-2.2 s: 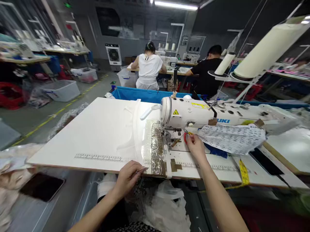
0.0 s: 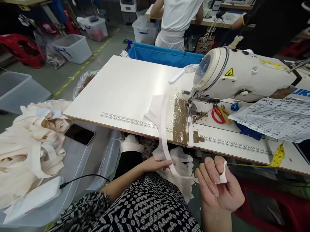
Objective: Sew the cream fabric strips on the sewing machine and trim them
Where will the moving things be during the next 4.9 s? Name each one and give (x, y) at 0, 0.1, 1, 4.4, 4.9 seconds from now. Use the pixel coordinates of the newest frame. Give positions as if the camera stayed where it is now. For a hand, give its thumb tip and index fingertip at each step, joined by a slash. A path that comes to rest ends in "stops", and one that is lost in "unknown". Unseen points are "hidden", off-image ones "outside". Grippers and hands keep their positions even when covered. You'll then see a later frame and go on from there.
sheer cream fabric piece: (159, 126) (159, 126) (155, 131) (166, 143) (167, 142)
narrow cream elastic strip: (174, 173) (172, 179) (186, 160) hidden hidden
left hand: (172, 161)/(173, 166) (172, 160)/(172, 170) (157, 157)/(163, 156) (173, 142)/(169, 138) (175, 139)/(177, 128)
right hand: (223, 165)/(219, 174) (209, 166)/(205, 171) (203, 163)/(200, 172) (214, 159)/(210, 167) (201, 114)/(201, 111)

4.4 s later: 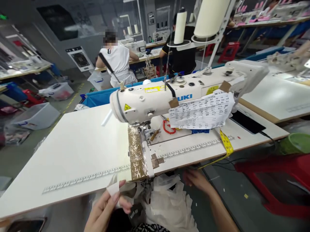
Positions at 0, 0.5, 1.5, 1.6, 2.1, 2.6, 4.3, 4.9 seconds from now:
sheer cream fabric piece: (115, 192) (109, 194) outside outside (137, 183) (143, 165) (146, 166) (147, 165)
wooden-handled awl: (155, 135) (155, 135) outside outside (168, 188) (172, 187) (176, 196) (172, 193)
left hand: (118, 190)/(125, 179) (108, 190)/(123, 167) outside outside (120, 171)/(118, 172) (132, 147)/(136, 145) (142, 145)/(142, 135) (142, 144)/(143, 134)
right hand: (183, 175)/(187, 185) (154, 133)/(155, 129) outside outside (158, 192)/(157, 188) (164, 189)/(162, 188) (165, 193)/(165, 193) (162, 191)/(161, 191)

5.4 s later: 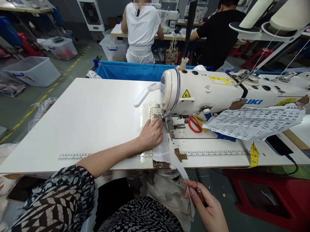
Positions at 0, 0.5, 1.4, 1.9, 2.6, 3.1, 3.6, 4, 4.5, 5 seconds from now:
sheer cream fabric piece: (169, 155) (168, 149) (169, 143) (168, 146) (166, 147) (165, 147) (166, 145) (167, 144) (161, 142) (161, 140)
wooden-handled awl: (199, 191) (197, 187) (184, 165) (179, 159) (176, 159) (179, 165) (178, 161) (178, 162) (165, 157) (171, 138)
left hand: (163, 133)/(164, 124) (164, 136)/(165, 128) (164, 137)/(165, 129) (162, 133)/(164, 127) (160, 132)/(164, 124) (162, 136)/(165, 128) (162, 136)/(165, 128) (161, 129)/(163, 126) (161, 123)/(161, 124) (159, 122)/(161, 124)
right hand: (190, 188)/(184, 185) (187, 183)/(182, 180) (177, 164)/(173, 158) (172, 158)/(168, 153) (169, 155)/(166, 153) (172, 163)/(168, 160) (171, 155)/(167, 155) (171, 160)/(165, 153) (163, 159)/(158, 152) (172, 139)/(170, 134)

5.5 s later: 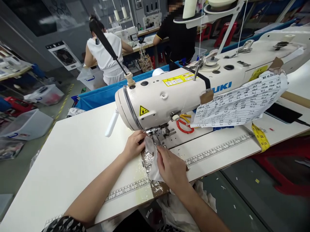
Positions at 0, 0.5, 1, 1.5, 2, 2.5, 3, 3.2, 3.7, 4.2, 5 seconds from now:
sheer cream fabric piece: (153, 158) (152, 156) (153, 156) (153, 155) (153, 157) (161, 167) (165, 167) (165, 166) (165, 175) (164, 174) (159, 172)
wooden-handled awl: (159, 150) (158, 148) (159, 147) (159, 148) (161, 150) (183, 207) (186, 208) (187, 200) (182, 191) (177, 178) (167, 162)
left hand: (147, 138)/(149, 139) (146, 138)/(147, 138) (145, 140)/(149, 137) (145, 138)/(148, 138) (148, 140)/(153, 141) (151, 147)/(154, 141) (153, 150)/(154, 146) (151, 148)/(155, 143) (148, 147)/(155, 140) (148, 145)/(155, 141) (147, 143)/(153, 139)
right hand: (160, 153)/(157, 148) (160, 152)/(156, 146) (160, 152)/(156, 146) (160, 152)/(156, 147) (162, 155)/(159, 148) (179, 208)/(171, 199) (180, 211)/(174, 202) (181, 203)/(177, 195) (173, 195)/(170, 189) (171, 182)/(169, 177) (164, 163)/(162, 162)

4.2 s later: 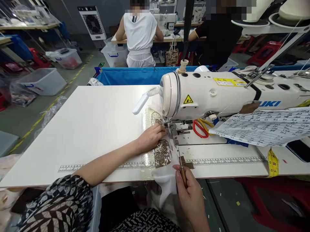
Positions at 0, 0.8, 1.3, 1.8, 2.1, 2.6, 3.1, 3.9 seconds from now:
sheer cream fabric piece: (170, 164) (166, 161) (165, 158) (156, 156) (158, 153) (161, 144) stops
wooden-handled awl: (182, 171) (178, 155) (176, 151) (164, 152) (165, 158) (171, 144) (171, 142) (170, 141)
left hand: (161, 134)/(168, 134) (160, 133)/(167, 131) (161, 135)/(166, 133) (164, 133)/(165, 133) (163, 128)/(163, 129) (164, 127)/(163, 130) (163, 128)/(163, 130) (162, 127)/(161, 128)
right hand: (177, 173)/(173, 168) (175, 154)/(171, 153) (174, 151)/(170, 150) (164, 156)/(157, 147) (167, 161)/(161, 153) (173, 146)/(171, 140) stops

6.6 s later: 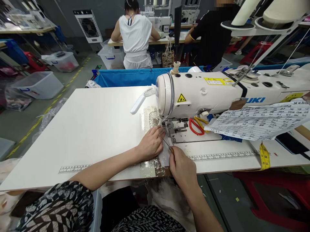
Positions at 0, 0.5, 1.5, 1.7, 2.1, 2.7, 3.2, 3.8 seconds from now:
sheer cream fabric piece: (165, 147) (159, 142) (156, 126) (156, 124) (155, 120) (154, 114) (154, 116) (154, 113)
wooden-handled awl: (171, 149) (169, 149) (190, 164) (189, 163) (187, 160) (168, 151) (165, 145) (164, 141)
left hand: (163, 142)/(166, 133) (159, 132)/(162, 127) (164, 144)/(166, 135) (163, 145)/(166, 135) (164, 146)/(167, 135) (163, 139)/(165, 132) (163, 138)/(164, 131) (159, 134)/(163, 128)
right hand: (174, 153)/(170, 150) (168, 150)/(165, 149) (186, 164)/(184, 161) (185, 164)/(184, 161) (184, 162)/(184, 152) (167, 152)/(164, 146) (165, 146)/(163, 141) (165, 146)/(163, 138)

